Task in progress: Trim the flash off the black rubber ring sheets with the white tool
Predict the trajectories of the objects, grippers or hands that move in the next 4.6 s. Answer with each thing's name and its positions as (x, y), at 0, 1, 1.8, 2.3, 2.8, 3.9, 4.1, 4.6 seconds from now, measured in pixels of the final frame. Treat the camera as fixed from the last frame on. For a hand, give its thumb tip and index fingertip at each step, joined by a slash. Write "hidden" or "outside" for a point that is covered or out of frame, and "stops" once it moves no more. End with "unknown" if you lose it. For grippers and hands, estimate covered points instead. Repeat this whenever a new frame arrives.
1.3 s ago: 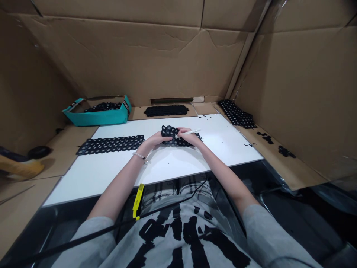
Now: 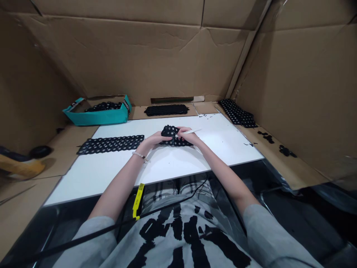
black rubber ring sheet: (174, 137) (173, 138) (173, 135) (172, 135) (170, 136) (169, 129) (172, 127) (166, 130)
white pen-shaped trimming tool: (189, 132) (189, 132) (188, 132) (189, 132) (186, 134) (192, 129) (194, 129) (199, 123)
left hand: (174, 139)/(173, 136) (171, 142)/(170, 139) (174, 138)/(172, 135) (173, 138)/(171, 136) (171, 141)/(171, 139) (172, 130)/(169, 128) (172, 130)/(169, 128) unknown
right hand: (179, 135)/(180, 138) (177, 134)/(178, 137) (177, 134)/(178, 136) (176, 135)/(177, 137) (175, 135)/(175, 138) (182, 126)/(182, 127) (179, 128)/(179, 128) (183, 126)/(184, 127)

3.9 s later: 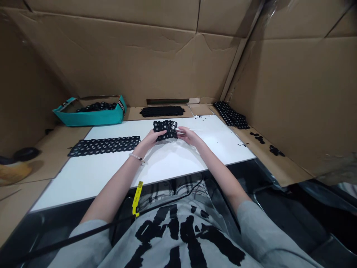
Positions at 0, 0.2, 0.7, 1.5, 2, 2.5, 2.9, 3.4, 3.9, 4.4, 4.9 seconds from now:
black rubber ring sheet: (166, 130) (169, 128) (162, 131) (155, 140) (166, 142) (171, 138) (172, 140) (170, 143) stops
white pen-shaped trimming tool: (189, 130) (191, 130) (194, 125) (232, 118) (199, 132) (207, 132) stops
right hand: (179, 128)/(179, 128) (176, 129)/(176, 129) (180, 127)/(181, 128) (228, 122)/(230, 121) (199, 134)/(197, 129) (183, 132)/(186, 133) (185, 132)/(187, 134) (341, 139)/(301, 137) (233, 117)/(237, 111) (236, 119)/(235, 118) (232, 121)/(233, 121)

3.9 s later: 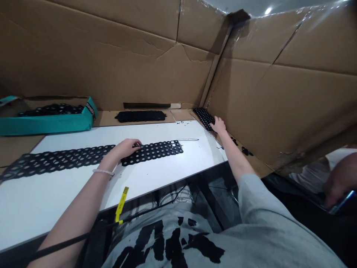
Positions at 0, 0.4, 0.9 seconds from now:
right hand: (211, 124)/(215, 119) (214, 126)/(213, 125) (211, 127)/(211, 127)

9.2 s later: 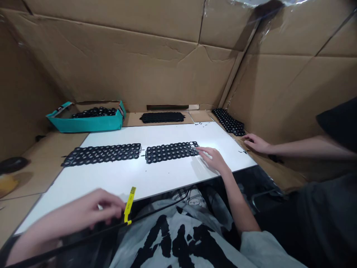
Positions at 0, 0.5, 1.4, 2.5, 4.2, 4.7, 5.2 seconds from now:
black rubber ring sheet: (172, 152) (173, 151) (162, 154) stops
white pen-shaped trimming tool: (203, 153) (212, 150) (205, 153) (202, 153) (223, 142) (233, 121) (230, 119)
left hand: (120, 207)/(120, 202) (153, 152)/(152, 146) (139, 144)/(139, 139) (160, 147)/(158, 145) unknown
right hand: (200, 152)/(195, 147) (208, 150)/(205, 146) (203, 152)/(198, 151) (200, 154)/(195, 149) (221, 141)/(220, 136) (227, 125)/(230, 121) (227, 122)/(229, 120)

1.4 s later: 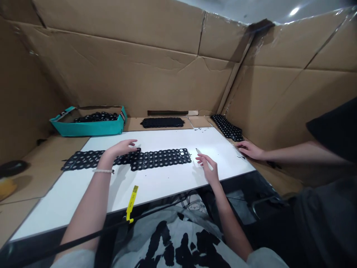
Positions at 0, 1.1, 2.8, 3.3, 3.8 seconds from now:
white pen-shaped trimming tool: (204, 159) (202, 158) (222, 148) (231, 127) (228, 125)
left hand: (140, 149)/(140, 143) (160, 152)/(158, 150) unknown
right hand: (203, 157)/(198, 156) (200, 159)/(195, 154) (220, 147)/(219, 142) (225, 131)/(229, 127) (225, 128)/(228, 126)

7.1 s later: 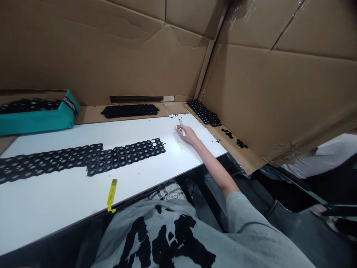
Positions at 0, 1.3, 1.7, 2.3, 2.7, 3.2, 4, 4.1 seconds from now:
white pen-shaped trimming tool: (181, 127) (181, 127) (181, 127) (184, 129) (181, 133) (181, 139) (195, 145) (194, 144)
right hand: (178, 131)/(176, 130) (179, 132)/(177, 132) (178, 131)/(176, 132) (179, 125)/(177, 126) (170, 130)/(170, 133) (170, 130)/(169, 132) (187, 133)/(185, 137) (188, 132)/(185, 137)

